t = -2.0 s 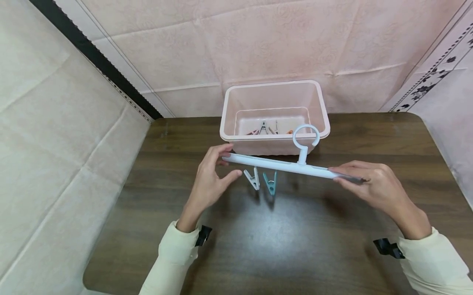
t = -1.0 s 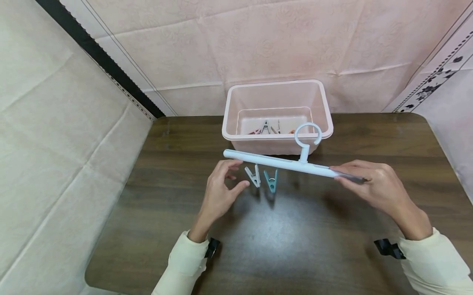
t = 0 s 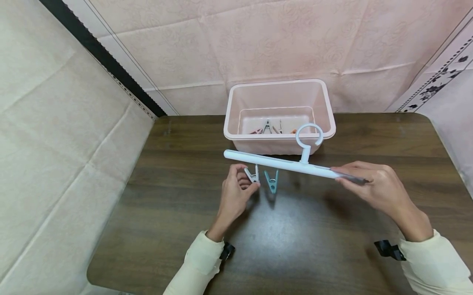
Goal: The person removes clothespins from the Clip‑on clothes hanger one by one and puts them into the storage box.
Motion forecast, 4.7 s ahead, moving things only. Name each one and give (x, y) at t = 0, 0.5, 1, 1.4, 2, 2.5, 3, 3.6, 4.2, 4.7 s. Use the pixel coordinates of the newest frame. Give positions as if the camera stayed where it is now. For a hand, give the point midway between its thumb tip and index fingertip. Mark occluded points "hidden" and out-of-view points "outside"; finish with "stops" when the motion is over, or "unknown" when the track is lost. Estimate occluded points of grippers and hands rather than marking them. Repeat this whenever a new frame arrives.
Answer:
white clothespin: (254, 178) (250, 177) (251, 180) (251, 176) (251, 176) (245, 177) (246, 178) (247, 171) (245, 149) (240, 130)
left hand: (252, 176) (247, 174) (247, 174) (250, 177) (251, 180) (243, 184) (244, 183) (247, 172) (245, 148) (241, 129)

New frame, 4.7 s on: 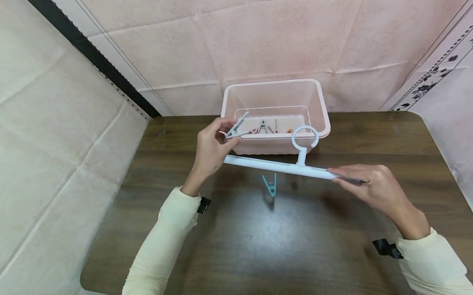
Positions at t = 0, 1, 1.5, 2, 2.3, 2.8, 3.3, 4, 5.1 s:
left hand: (237, 130) (239, 121) (240, 121) (239, 121) (240, 121) (245, 128) (255, 142) (258, 169) (268, 181)

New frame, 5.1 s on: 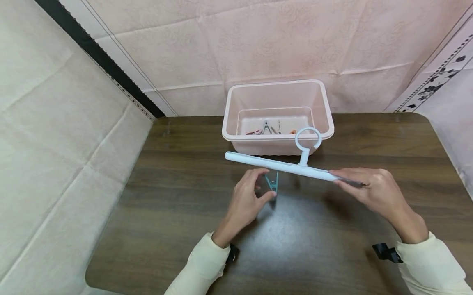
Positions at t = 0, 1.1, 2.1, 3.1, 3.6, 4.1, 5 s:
teal clothespin: (273, 185) (267, 179) (269, 178) (266, 176) (263, 177) (261, 176) (249, 153)
left hand: (271, 182) (266, 178) (266, 178) (265, 179) (260, 179) (258, 179) (247, 155)

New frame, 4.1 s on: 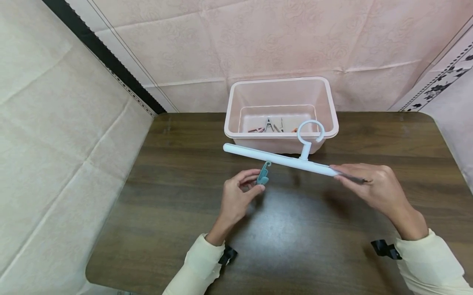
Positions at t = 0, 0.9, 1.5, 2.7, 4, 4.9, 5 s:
light blue clip-on clothes hanger: (302, 165) (300, 169) (302, 170) (303, 173) (297, 178) (290, 178) (289, 179)
teal clothespin: (263, 175) (251, 152) (245, 126) (248, 113) hidden hidden hidden
left hand: (261, 178) (250, 154) (246, 126) (251, 111) (248, 121) (242, 126) (242, 126)
right hand: (334, 174) (332, 177) (335, 178) (336, 181) (331, 187) (322, 185) (323, 186)

